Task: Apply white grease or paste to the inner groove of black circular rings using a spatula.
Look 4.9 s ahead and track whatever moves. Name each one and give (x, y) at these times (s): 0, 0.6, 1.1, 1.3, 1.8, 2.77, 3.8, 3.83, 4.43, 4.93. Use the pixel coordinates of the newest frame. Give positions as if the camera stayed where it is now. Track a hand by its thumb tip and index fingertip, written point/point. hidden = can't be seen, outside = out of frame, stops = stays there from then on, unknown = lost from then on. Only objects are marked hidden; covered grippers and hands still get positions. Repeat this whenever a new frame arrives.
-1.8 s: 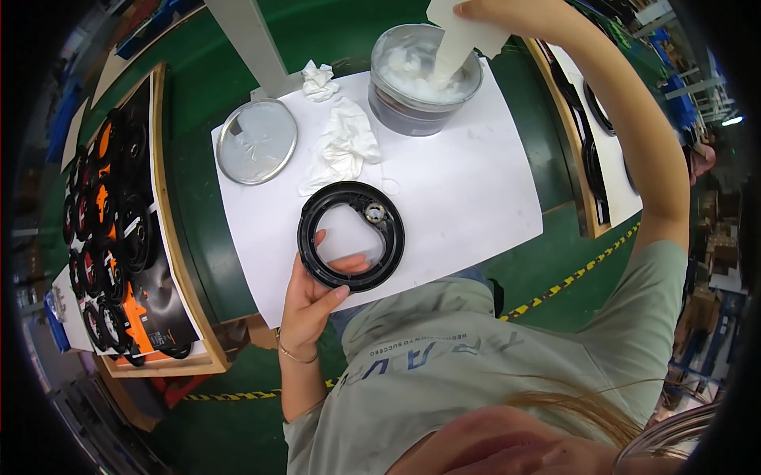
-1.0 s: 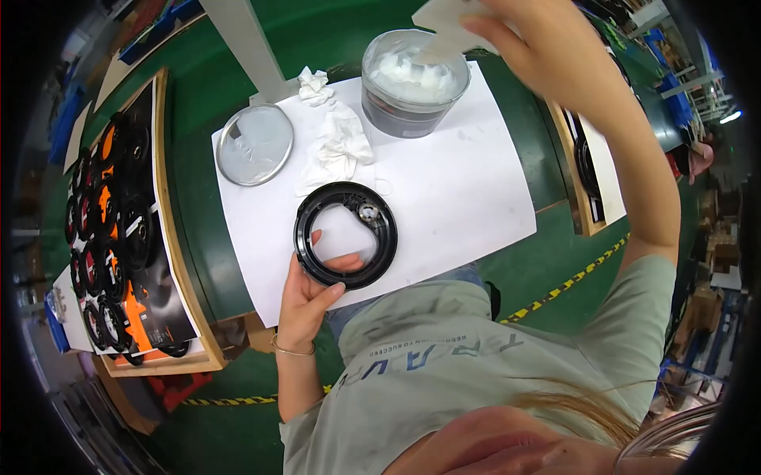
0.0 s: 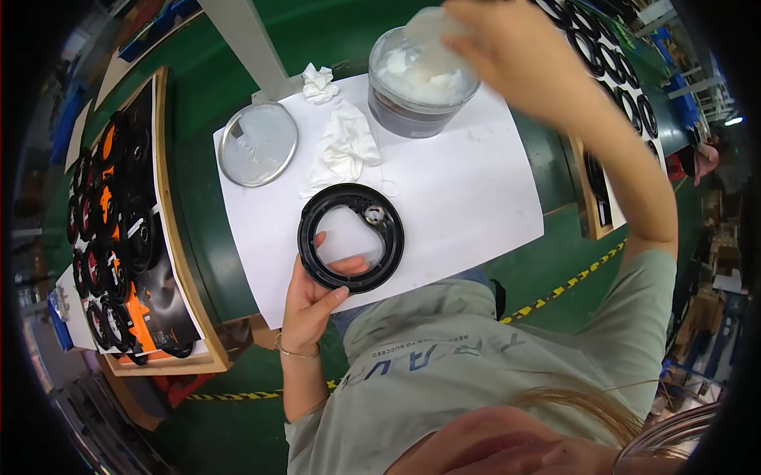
white plastic spatula: (433, 42) (455, 116) (417, 27) (421, 20) (439, 29) (517, 45) (534, 132) (548, 128) (555, 75) (492, 99)
right hand: (461, 47)/(449, 28) (487, 154)/(477, 128) (441, 17)/(442, 10) (431, 0)/outside (443, 13)/(447, 10) (544, 39)/(537, 21) (559, 162)/(558, 141) (567, 154)/(568, 130) (587, 77)/(586, 56) (526, 120)/(513, 108)

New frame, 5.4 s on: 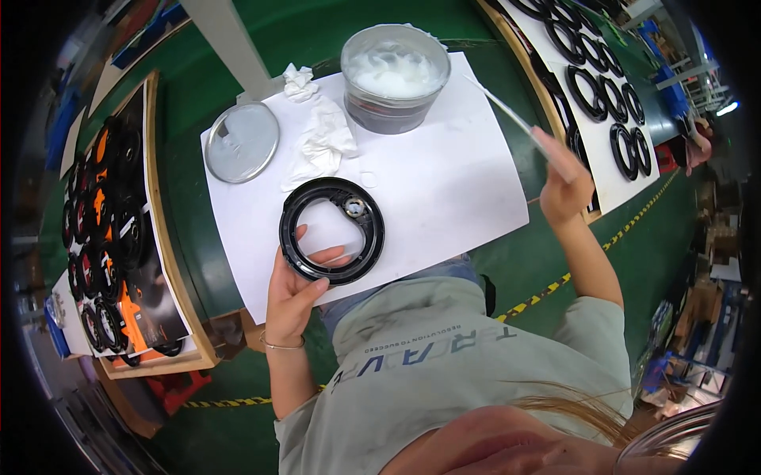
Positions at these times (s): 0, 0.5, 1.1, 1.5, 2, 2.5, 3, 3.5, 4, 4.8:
black plastic ring: (332, 230) (332, 232) (331, 233) (331, 233) (327, 226) (358, 202) (355, 198) (346, 194) (339, 188) (338, 186)
white plastic spatula: (523, 127) (513, 79) (501, 39) (490, 48) (489, 31) (480, 178) (468, 205) (488, 156) (476, 135) (459, 134)
left hand: (327, 281)/(304, 227) (329, 281)/(305, 229) (329, 284)/(305, 230) (328, 283)/(304, 231) (323, 284)/(294, 227) (344, 262)/(318, 197) (344, 258)/(318, 194) (353, 261)/(310, 194) (359, 255)/(314, 197) (360, 252)/(317, 200)
right hand: (549, 156)/(550, 139) (552, 67)/(539, 55) (532, 13)/(528, 7) (518, 21)/(513, 17) (523, 11)/(510, 6) (522, 184)/(528, 180) (512, 207)/(517, 207) (522, 168)/(527, 151) (525, 123)/(509, 109) (498, 114)/(477, 110)

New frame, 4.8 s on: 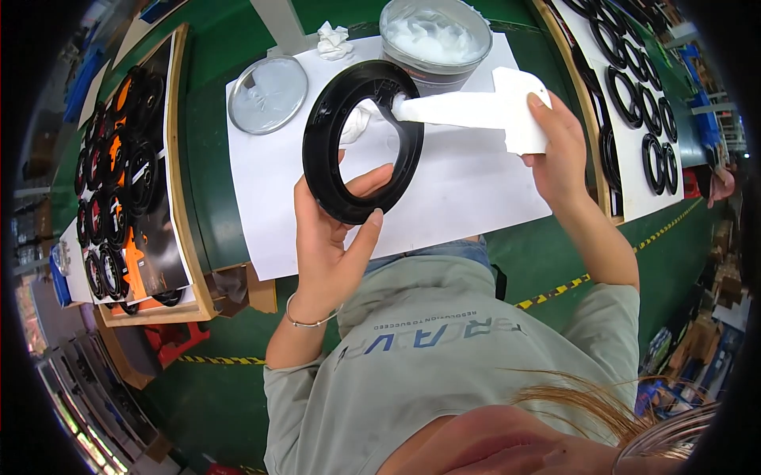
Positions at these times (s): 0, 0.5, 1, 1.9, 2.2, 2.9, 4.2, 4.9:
white plastic spatula: (493, 110) (554, 43) (567, 107) (498, 111) (492, 112) (508, 137) (489, 163) (501, 147)
left hand: (376, 215)/(339, 155) (365, 215)/(324, 147) (340, 204)/(299, 141) (361, 215)/(301, 147) (364, 218)/(302, 148) (353, 213)/(299, 141) unknown
right hand: (536, 95)/(515, 89) (594, 61)/(582, 46) (601, 136)/(594, 118) (542, 110)/(521, 99) (535, 108)/(513, 96) (561, 154)/(555, 138) (537, 183)/(532, 170) (555, 167)/(544, 148)

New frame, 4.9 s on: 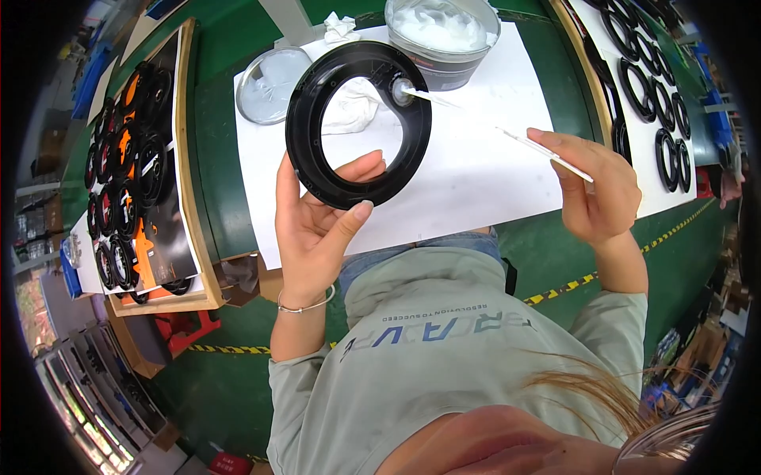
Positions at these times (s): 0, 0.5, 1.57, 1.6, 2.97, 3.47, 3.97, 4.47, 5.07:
white plastic spatula: (509, 135) (501, 149) (500, 113) (496, 113) (496, 160) (494, 157) (516, 143) (555, 117) (559, 95)
right hand: (565, 157)/(553, 137) (562, 169)/(547, 154) (545, 120)/(530, 102) (542, 118)/(525, 103) (536, 194)/(535, 182) (532, 194)/(535, 181) (546, 186)/(551, 173) (573, 156)/(578, 137) (588, 109)/(576, 98)

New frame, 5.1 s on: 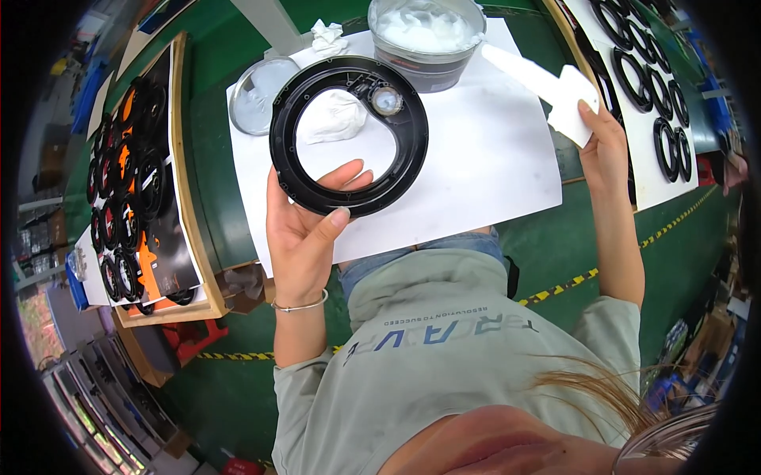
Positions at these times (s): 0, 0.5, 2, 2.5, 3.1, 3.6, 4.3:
white plastic spatula: (553, 90) (488, 92) (502, 149) (469, 160) (501, 156) (487, 165) (504, 108)
right hand: (583, 103)/(571, 92) (524, 128)/(510, 117) (553, 174)/(544, 156) (504, 198)/(500, 183) (531, 192)/(529, 176) (523, 193)/(521, 182) (540, 130)/(532, 108)

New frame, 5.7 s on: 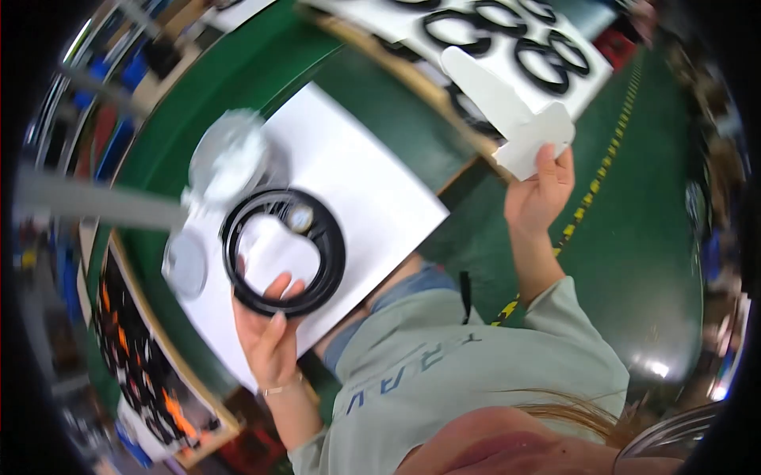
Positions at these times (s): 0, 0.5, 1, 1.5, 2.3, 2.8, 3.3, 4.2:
black plastic ring: (283, 252) (517, 109) (524, 80) (518, 86) stops
white plastic spatula: (515, 119) (606, 158) (600, 158) (592, 109) (181, 160) (194, 163) stops
black plastic ring: (542, 65) (542, 65) (542, 65) (542, 65) (542, 65) (543, 61) (543, 57) (585, 91)
left hand: (283, 314)/(242, 264) (488, 133)/(467, 98) (511, 95)/(482, 78) (442, 164)/(437, 137) (355, 269)/(353, 238) (354, 249)/(348, 221) (448, 205)/(451, 179) (381, 228)/(379, 204)
right hand: (551, 146)/(546, 123) (605, 180)/(600, 171) (597, 180)/(593, 171) (595, 135)/(585, 124) (200, 157)/(186, 136) (502, 54)/(501, 20) (566, 84)/(556, 64) (626, 128)/(607, 105)

